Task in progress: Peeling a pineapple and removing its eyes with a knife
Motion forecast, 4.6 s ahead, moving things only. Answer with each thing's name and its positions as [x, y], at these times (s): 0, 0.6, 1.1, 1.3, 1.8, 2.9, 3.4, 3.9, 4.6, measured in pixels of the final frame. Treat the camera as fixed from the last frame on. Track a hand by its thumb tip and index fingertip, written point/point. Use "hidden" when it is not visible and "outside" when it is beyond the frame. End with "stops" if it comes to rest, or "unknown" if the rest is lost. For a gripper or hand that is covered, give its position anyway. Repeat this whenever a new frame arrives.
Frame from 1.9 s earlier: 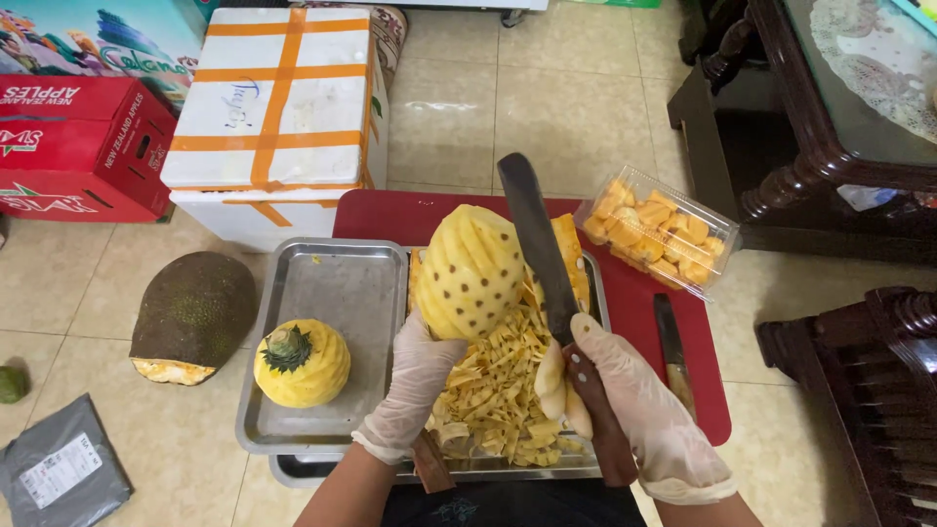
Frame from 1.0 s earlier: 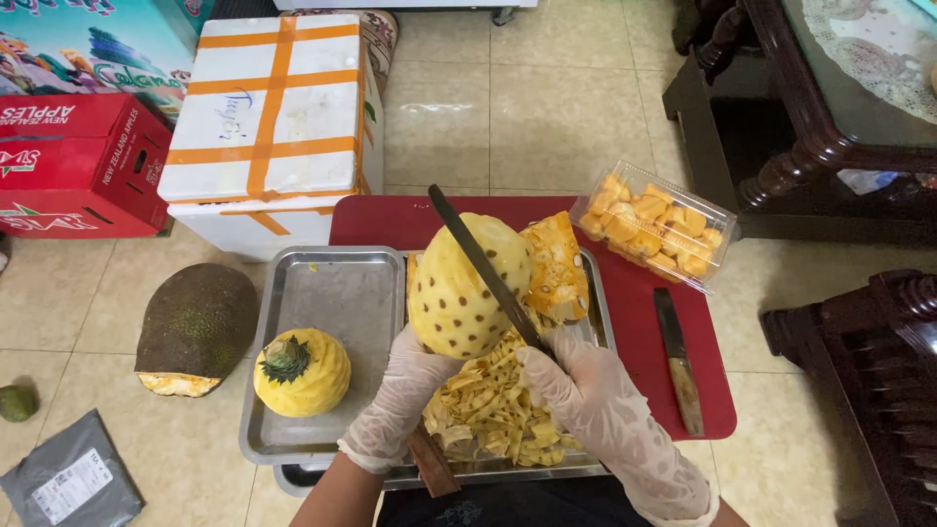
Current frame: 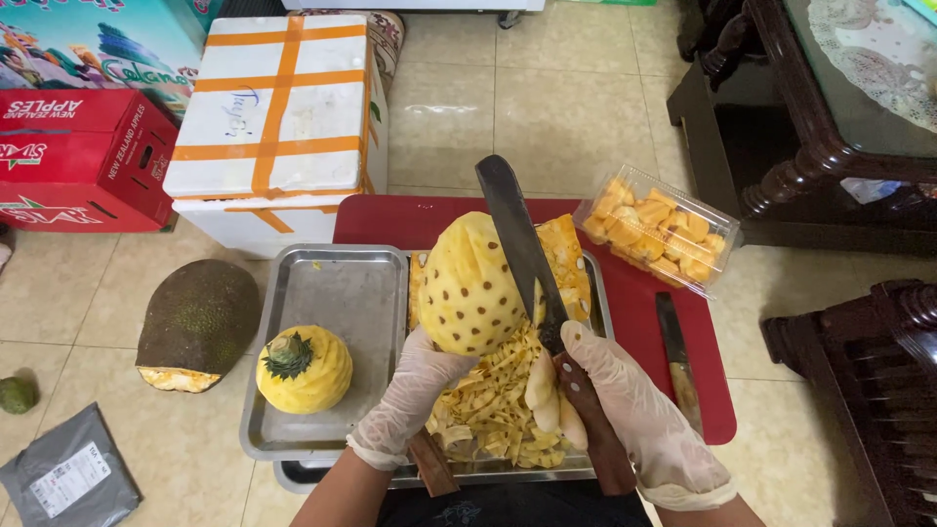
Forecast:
peeled pineapple with brown eyes: [470, 284] [481, 293] [488, 303] [481, 293] [470, 277] [488, 257] [495, 263] stops
large dark-bladed knife with reddish-brown wooden handle: [548, 310] [555, 309] [561, 275] [558, 312] [530, 331] [564, 285] [563, 288] [560, 290] [541, 318]
left hand: [493, 351]/[460, 308] [479, 342]/[466, 308] [483, 366]/[474, 327] [470, 364]/[466, 338] [467, 360]/[465, 335] [475, 339]/[475, 316] [482, 348]/[482, 324] [485, 354]/[485, 334] [473, 342]/[475, 330]
right hand: [569, 323]/[529, 382] [571, 317]/[537, 386] [577, 290]/[541, 343] [570, 341]/[555, 361] [534, 362]/[543, 377] [583, 295]/[548, 353] [582, 297]/[550, 358] [558, 278]/[561, 357] [541, 339]/[539, 353]

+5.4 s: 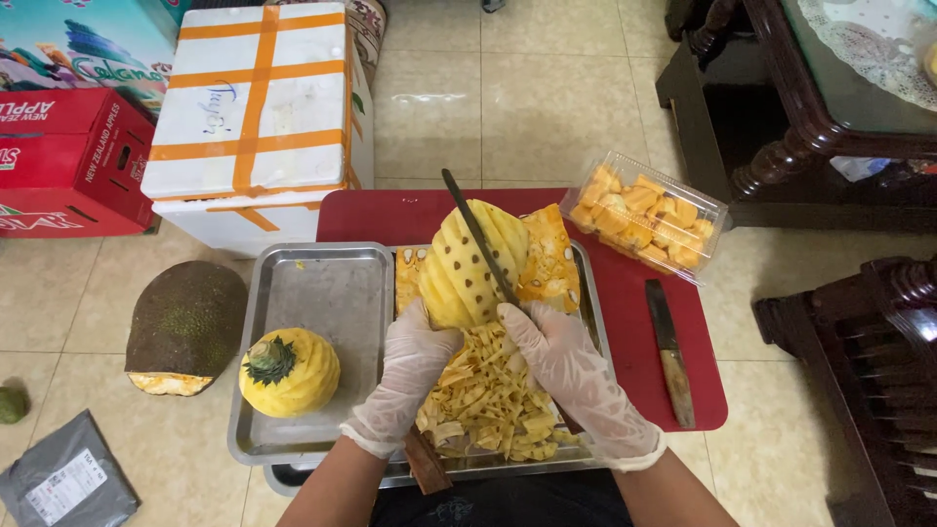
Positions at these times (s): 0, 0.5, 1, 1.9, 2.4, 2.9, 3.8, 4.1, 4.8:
large dark-bladed knife with reddish-brown wooden handle: [507, 290] [542, 299] [538, 308] [517, 315] [509, 313] [495, 283] [522, 302] [518, 291] [506, 305]
left hand: [460, 333]/[448, 312] [466, 338]/[461, 319] [467, 341]/[465, 327] [455, 326]/[448, 301] [449, 326]/[443, 296] [456, 312]/[443, 303] [461, 321]/[447, 299] [455, 329]/[447, 310] [448, 311]/[443, 293]
right hand: [503, 309]/[502, 337] [554, 315]/[526, 376] [552, 310]/[530, 380] [521, 341]/[532, 367] [507, 338]/[533, 370] [493, 311]/[494, 317] [535, 299]/[511, 368] [526, 283]/[512, 353] [503, 331]/[524, 363]

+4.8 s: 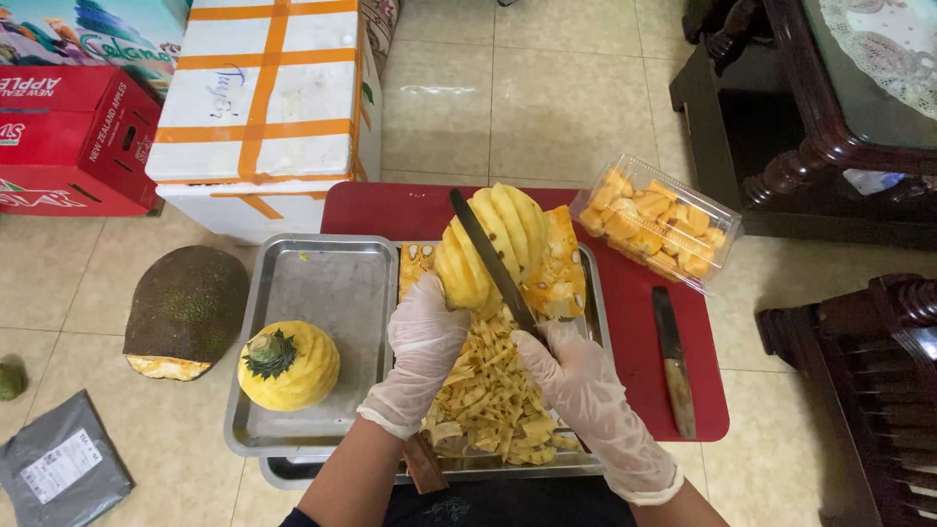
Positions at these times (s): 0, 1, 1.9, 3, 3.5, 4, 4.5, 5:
large dark-bladed knife with reddish-brown wooden handle: [520, 307] [504, 263] [539, 305] [529, 310] [517, 322] [508, 298] [531, 312] [523, 314]
left hand: [458, 310]/[454, 291] [463, 306]/[451, 299] [465, 313]/[456, 295] [474, 314]/[475, 286] [477, 313]/[473, 282] [470, 315]/[465, 296] [482, 310]/[474, 272] [473, 323]/[469, 298]
right hand: [517, 334]/[535, 368] [498, 291]/[500, 328] [556, 312]/[525, 373] [532, 333]/[539, 326] [515, 347]/[524, 365] [507, 323]/[522, 352] [549, 314]/[523, 381] [539, 318]/[516, 384]

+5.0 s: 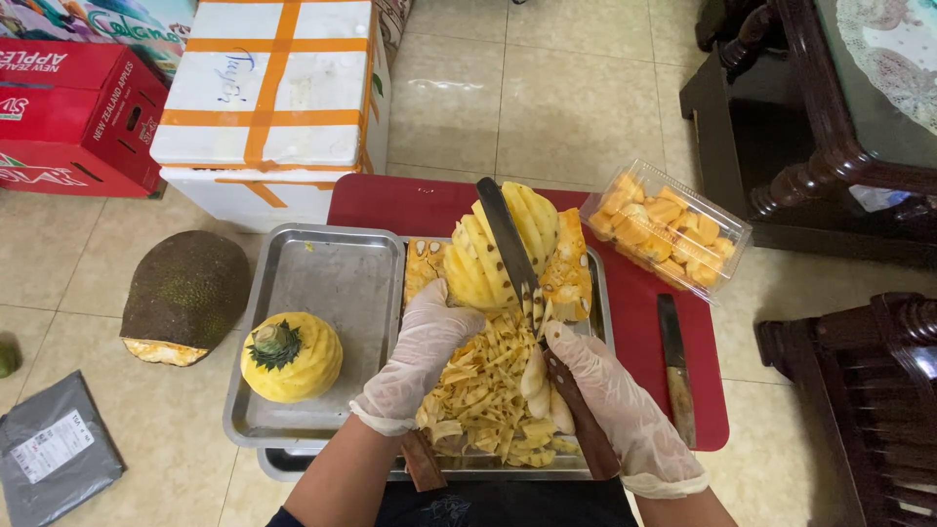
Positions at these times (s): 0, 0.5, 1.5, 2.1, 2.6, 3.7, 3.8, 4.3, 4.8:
large dark-bladed knife with reddish-brown wooden handle: [536, 318] [527, 302] [542, 327] [533, 300] [552, 321] [549, 317] [547, 314] [584, 292] [534, 342]
left hand: [482, 324]/[478, 298] [492, 323]/[485, 303] [485, 327]/[482, 300] [488, 334]/[483, 306] stops
right hand: [552, 323]/[527, 388] [529, 298]/[524, 364] [543, 355]/[540, 375] [531, 320]/[532, 363] [569, 323]/[543, 391] [565, 322]/[541, 387] [562, 314]/[536, 382] [587, 314]/[559, 367] [537, 380]/[538, 380]

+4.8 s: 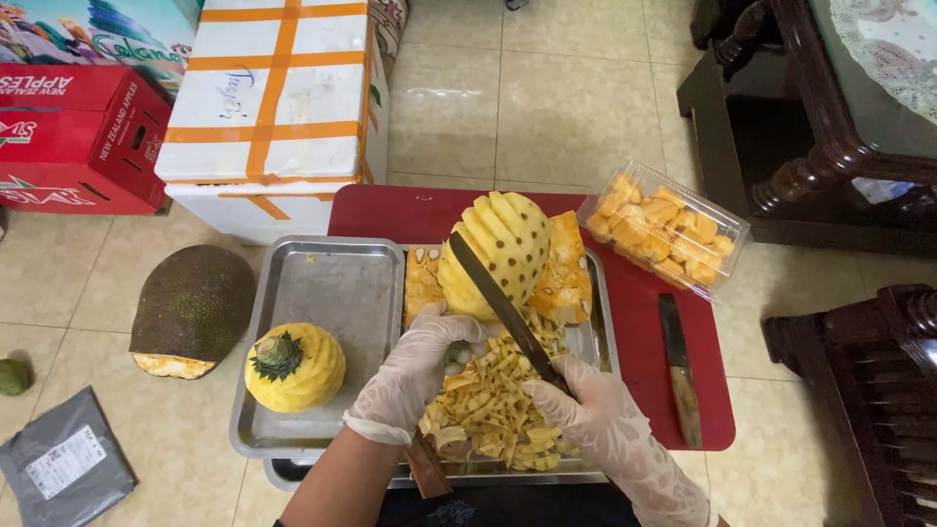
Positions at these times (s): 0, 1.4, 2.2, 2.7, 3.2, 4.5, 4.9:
peeled pineapple with brown eyes: [493, 256] [504, 264] [518, 276] [481, 243] [461, 233] [497, 243] [495, 246]
large dark-bladed knife with reddish-brown wooden handle: [529, 346] [548, 337] [544, 296] [534, 324] [526, 343] stops
left hand: [480, 340]/[475, 317] [479, 344]/[488, 331] [497, 349]/[493, 324] [478, 310]/[472, 285] [452, 299]/[439, 277] [485, 333]/[475, 313] [484, 335]/[474, 318]
right hand: [531, 383]/[534, 384] [563, 346]/[544, 407] [555, 305]/[533, 365] [540, 359]/[543, 404] [536, 373]/[525, 420] [532, 376]/[537, 368] [528, 376]/[536, 372]

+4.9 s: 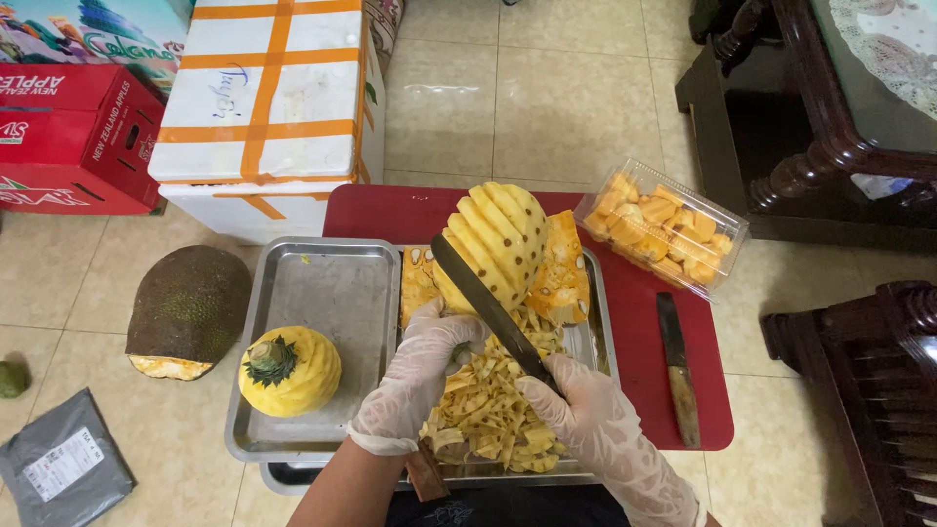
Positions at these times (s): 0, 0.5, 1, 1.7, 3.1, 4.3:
peeled pineapple with brown eyes: [490, 249] [499, 255] [495, 256] [507, 271] [473, 266] [493, 274]
large dark-bladed knife with reddish-brown wooden handle: [521, 347] [509, 314] [529, 338] [529, 336] [584, 360] [530, 376]
left hand: [480, 339]/[470, 321] [493, 335]/[487, 310] [484, 340]/[476, 321] [493, 353]/[484, 332] [475, 354]/[476, 336] [495, 353]/[493, 349]
right hand: [524, 381]/[532, 376] [517, 353]/[521, 383] [548, 352]/[528, 411] [542, 347]/[523, 408] [573, 379]/[560, 402] [528, 404]/[530, 385]

